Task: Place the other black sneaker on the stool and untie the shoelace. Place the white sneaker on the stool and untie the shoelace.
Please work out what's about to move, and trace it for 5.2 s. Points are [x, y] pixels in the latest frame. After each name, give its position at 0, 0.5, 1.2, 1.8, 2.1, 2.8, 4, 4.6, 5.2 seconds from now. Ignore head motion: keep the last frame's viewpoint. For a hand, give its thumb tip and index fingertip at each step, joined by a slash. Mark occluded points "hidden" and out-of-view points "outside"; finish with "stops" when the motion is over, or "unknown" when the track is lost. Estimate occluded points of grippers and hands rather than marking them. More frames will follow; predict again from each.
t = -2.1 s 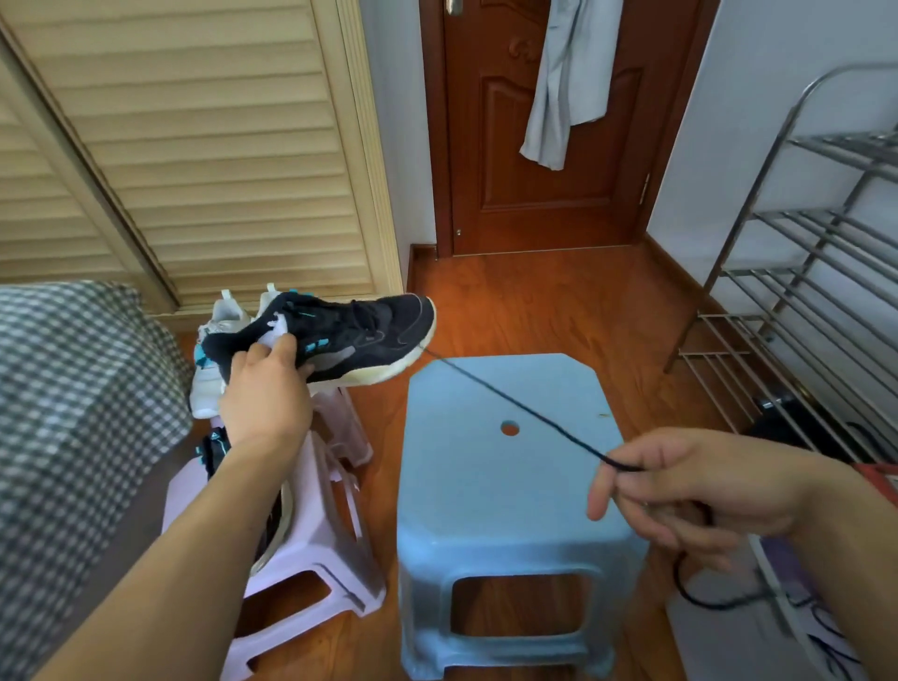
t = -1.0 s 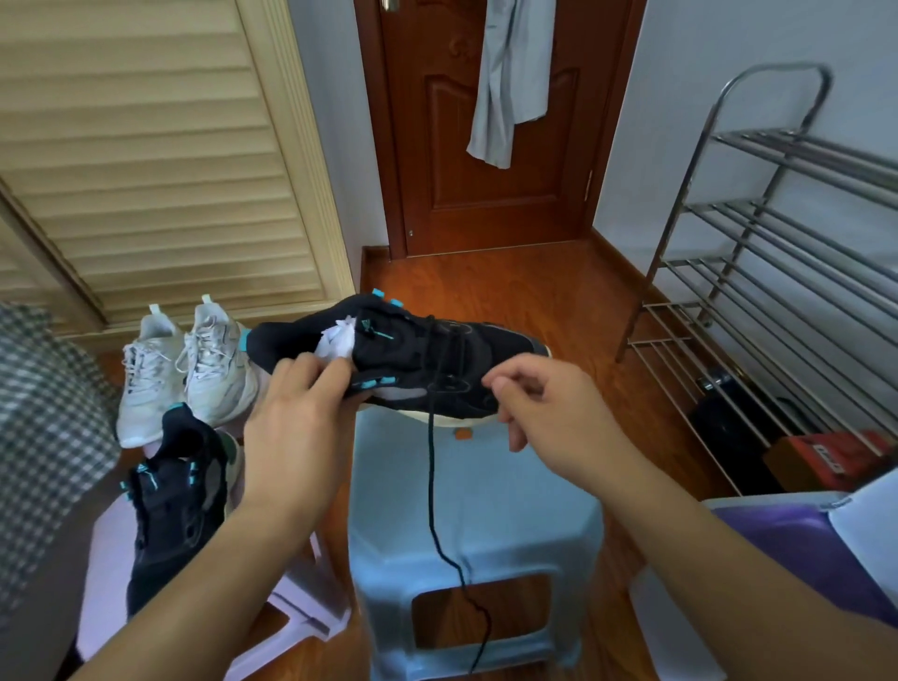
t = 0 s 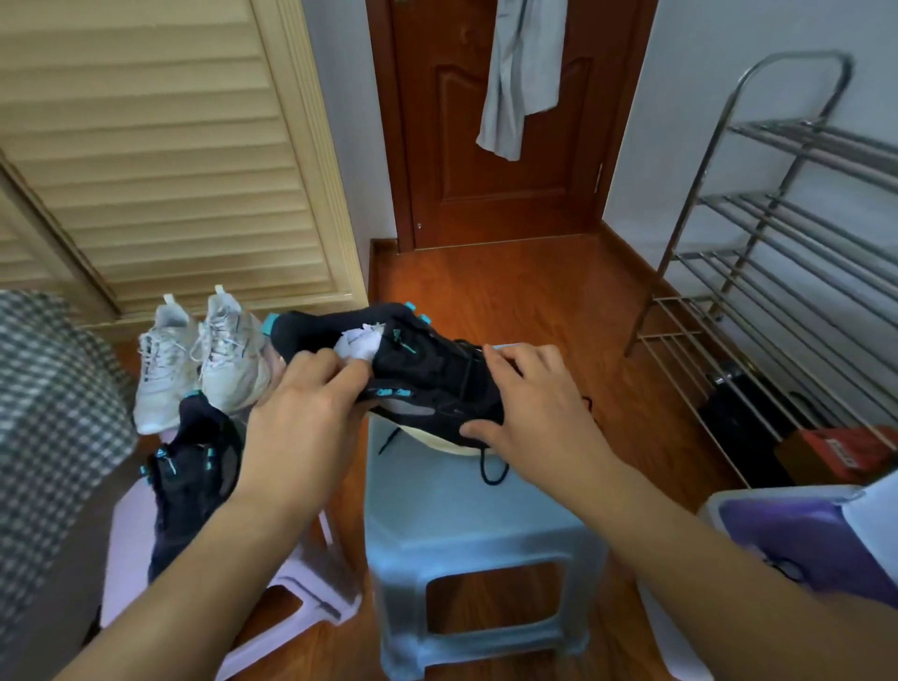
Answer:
black sneaker with teal accents: [410, 376] [414, 384] [413, 415] [570, 414] [584, 439] [553, 430] outside [56, 549] [124, 502]
black shoelace: [491, 466] [500, 381] [561, 381] outside [875, 517] hidden hidden hidden hidden
left hand: [364, 397]/[352, 390] [363, 402]/[361, 393] [364, 441]/[354, 418] [524, 437]/[512, 407] [523, 449]/[518, 418] [463, 460]/[464, 422] [22, 551]/outside [162, 534]/[110, 528] [237, 358]/[210, 350]
right hand: [459, 423]/[487, 343] [536, 437]/[530, 428] [556, 346]/[543, 358] outside outside [633, 407]/[642, 379] [30, 598]/[79, 562] [270, 385]/[220, 413] [359, 366]/[375, 388]

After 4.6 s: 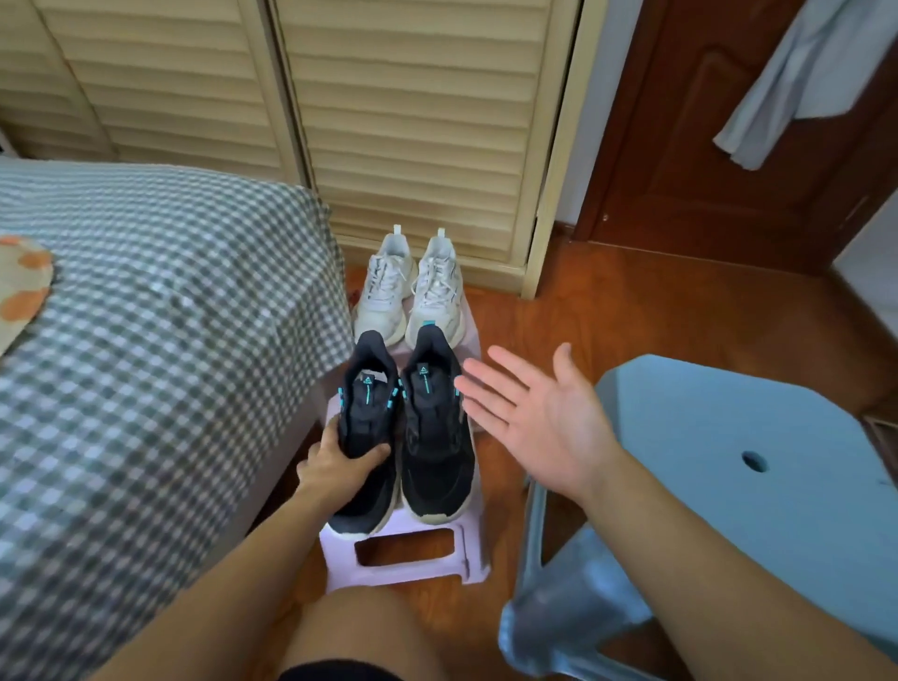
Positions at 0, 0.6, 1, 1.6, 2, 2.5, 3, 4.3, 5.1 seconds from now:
black sneaker with teal accents: [366, 433] [623, 433] stops
white sneaker: [438, 292] [438, 292] [447, 297] [742, 343] outside stops
white shoelace: [435, 281] [435, 281] [501, 291] [728, 324] [760, 431] [754, 420] [763, 419] [783, 417] [827, 392]
left hand: [391, 444]/[340, 419] [463, 303]/[436, 288] [449, 275]/[432, 256] [762, 276]/[716, 225] [734, 399]/[729, 358] [757, 391]/[769, 379] [770, 384]/[795, 384] [785, 393]/[789, 403] [853, 275]/[837, 296]
right hand: [563, 346]/[494, 356] [615, 353]/[615, 381] [614, 356]/[612, 377] [797, 334]/[761, 326] [836, 434]/[804, 416] [776, 403]/[785, 407] [789, 393]/[785, 396] [813, 404]/[834, 416] [835, 373]/[839, 382]

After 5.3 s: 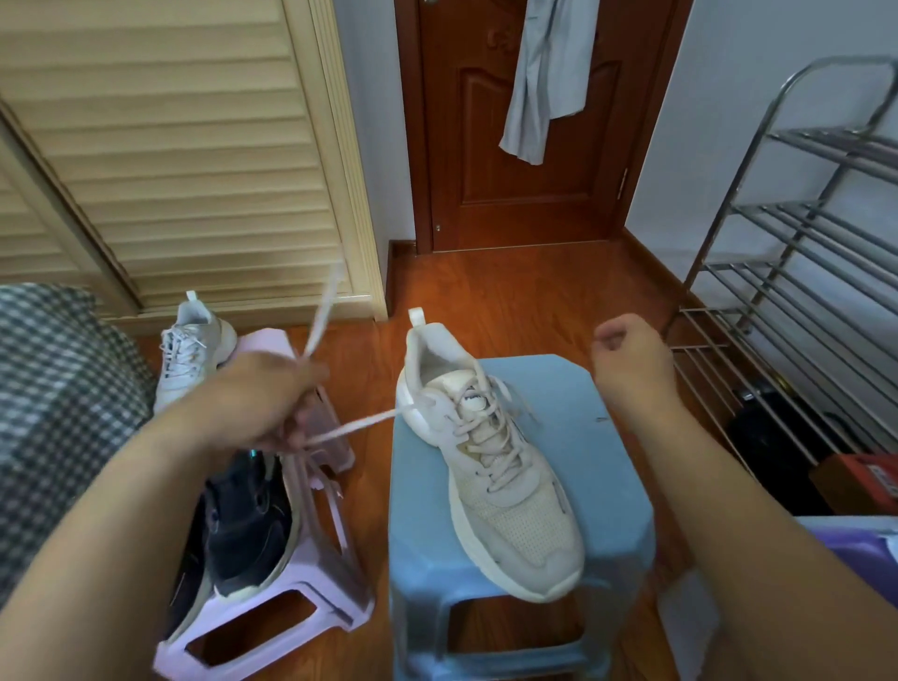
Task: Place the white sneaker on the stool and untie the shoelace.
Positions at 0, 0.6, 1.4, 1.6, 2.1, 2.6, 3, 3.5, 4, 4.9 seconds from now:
white sneaker: [491, 463] [491, 463] [488, 474] [495, 475] [497, 473] [498, 477] [500, 477] [519, 467] [521, 460] [518, 459]
white shoelace: [456, 421] [483, 435] [486, 434] [490, 435] [487, 430] [490, 455] [487, 451] [506, 436] [523, 439] [530, 433]
left hand: [325, 366]/[317, 397] [460, 403]/[441, 391] [470, 397]/[456, 376] [479, 402]/[457, 379] [453, 401]/[447, 386] [483, 443]/[464, 395] [465, 448]/[449, 404] [457, 439]/[431, 404] [440, 458]/[441, 434] [430, 373]/[434, 360]
right hand: [601, 343]/[592, 332] [464, 376]/[453, 382] [484, 372]/[474, 349] [486, 386]/[505, 364] [508, 397]/[514, 358] [495, 401]/[472, 376] [487, 417]/[500, 428] [499, 448]/[511, 441] [533, 375]/[533, 401] [507, 378]/[491, 379]

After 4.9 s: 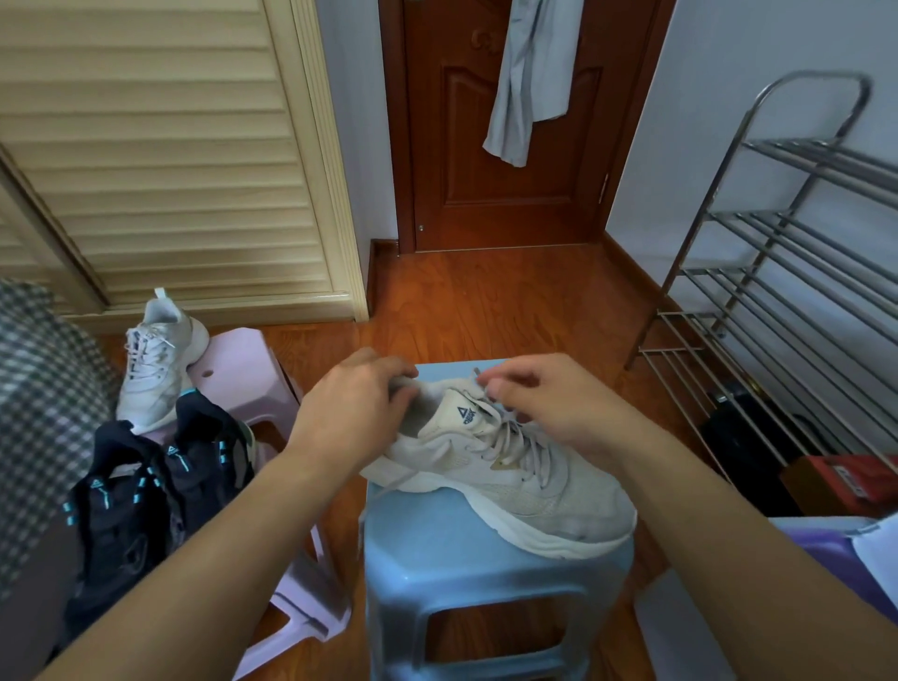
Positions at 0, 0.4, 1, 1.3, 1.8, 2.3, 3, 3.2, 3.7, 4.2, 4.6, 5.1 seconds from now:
white sneaker: [498, 466] [502, 468] [502, 469] [502, 466] [501, 472] [500, 469] [468, 420] [475, 427] [469, 424] [459, 429] [470, 431] [474, 425]
white shoelace: [511, 438] [515, 442] [513, 436] [519, 430] [517, 440] [521, 446] [489, 387] [481, 390] [487, 397] [480, 407] [491, 435] [512, 445]
left hand: [410, 375]/[414, 362] [415, 380]/[425, 374] [418, 390]/[440, 386] [400, 402]/[440, 381] [425, 413]/[459, 388] [404, 413]/[455, 383] [394, 399]/[418, 352] [396, 401]/[426, 358] [395, 408]/[432, 355] [402, 415]/[428, 353] [385, 404]/[427, 352] [367, 410]/[424, 368]
right hand: [489, 382]/[472, 382] [507, 390]/[500, 404] [550, 394]/[533, 394] [567, 373]/[564, 379] [534, 380]/[524, 386] [496, 413]/[504, 409] [522, 415]/[528, 407] [477, 420]/[496, 412] [468, 435]/[503, 435] [464, 448]/[495, 446] [540, 527]/[569, 517] [567, 659]/[567, 647]

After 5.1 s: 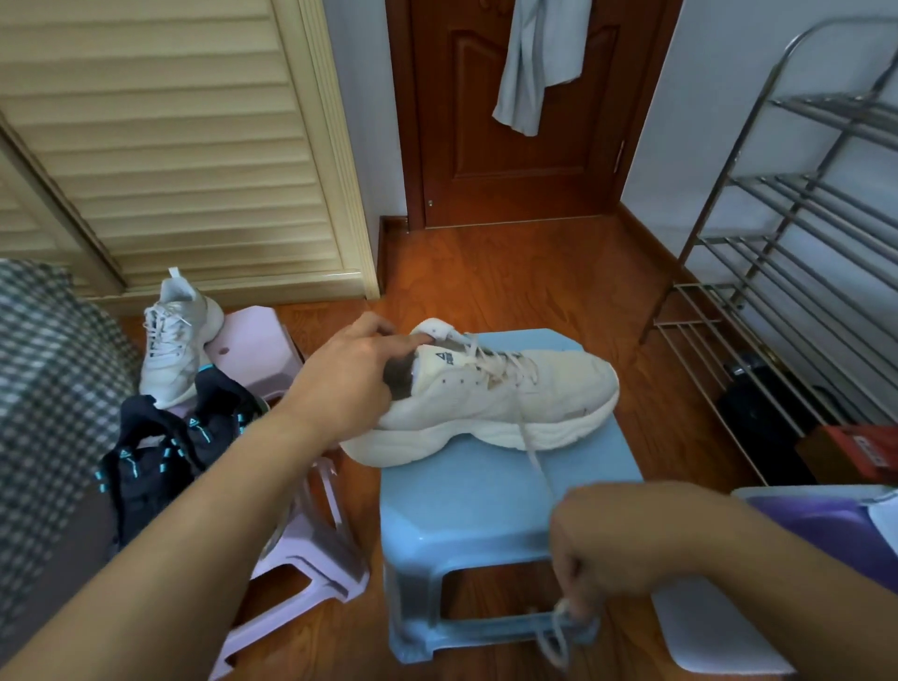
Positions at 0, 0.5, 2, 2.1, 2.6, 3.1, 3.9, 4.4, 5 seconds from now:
white sneaker: [484, 396] [501, 454] [494, 447] [491, 455] [488, 464] [491, 464] [485, 469] [470, 431] [459, 399]
white shoelace: [522, 414] [491, 428] [497, 424] [490, 435] [488, 440] [492, 439] [489, 449] [498, 408] [480, 378]
left hand: [378, 382]/[433, 340] [453, 400]/[437, 363] [417, 427]/[406, 405] [423, 426]/[410, 405] [421, 427]/[412, 404] [421, 426]/[410, 405] [430, 439]/[442, 406] [439, 408]/[432, 389] [433, 391]/[411, 382]
right hand: [575, 616]/[576, 604] [500, 397]/[477, 370] [564, 401]/[551, 398] [513, 387]/[493, 369] [482, 412]/[472, 399] [503, 394]/[479, 377] [459, 459]/[468, 444] [478, 435]/[481, 396] [510, 390]/[520, 370]

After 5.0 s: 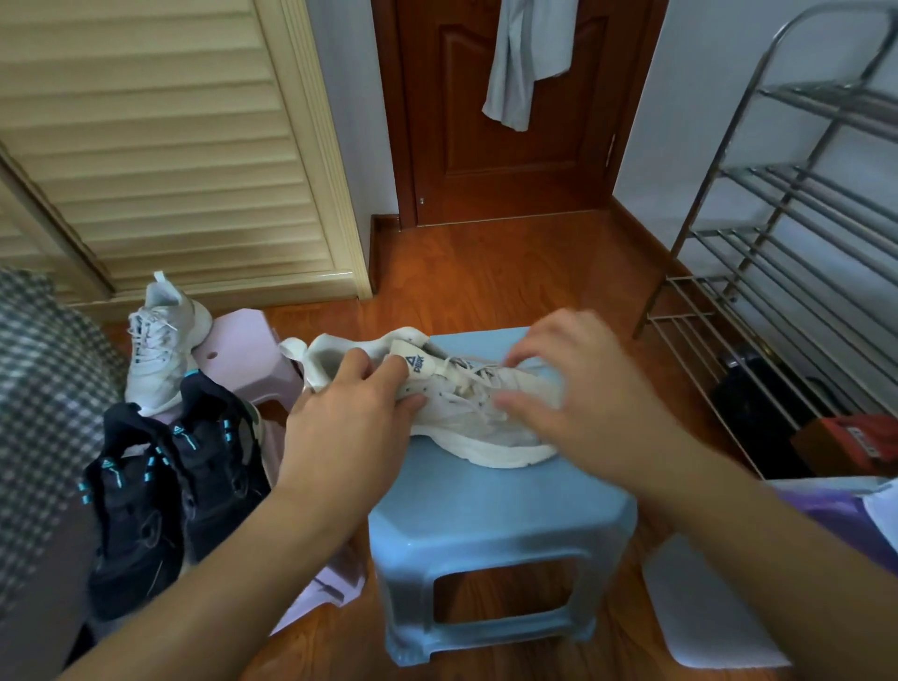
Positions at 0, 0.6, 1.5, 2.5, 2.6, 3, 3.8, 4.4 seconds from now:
white sneaker: [446, 400] [443, 388] [454, 394] [460, 431] [459, 430] [455, 435] [466, 440] [467, 440]
white shoelace: [466, 379] [464, 373] [468, 489] [469, 405] [464, 408] [451, 418] [480, 422] [481, 413]
left hand: [419, 393]/[397, 383] [400, 369]/[378, 372] [419, 399]/[390, 398] [445, 421]/[419, 413] [425, 410]/[415, 406] [386, 397]/[395, 361] [399, 401]/[381, 383] [397, 402]/[380, 384]
right hand: [495, 391]/[507, 370] [523, 461]/[535, 444] [436, 423]/[468, 432] [526, 334]/[515, 333] [540, 323]/[537, 275] [459, 405]/[476, 412] [517, 412]/[532, 433] [502, 383]/[489, 390]

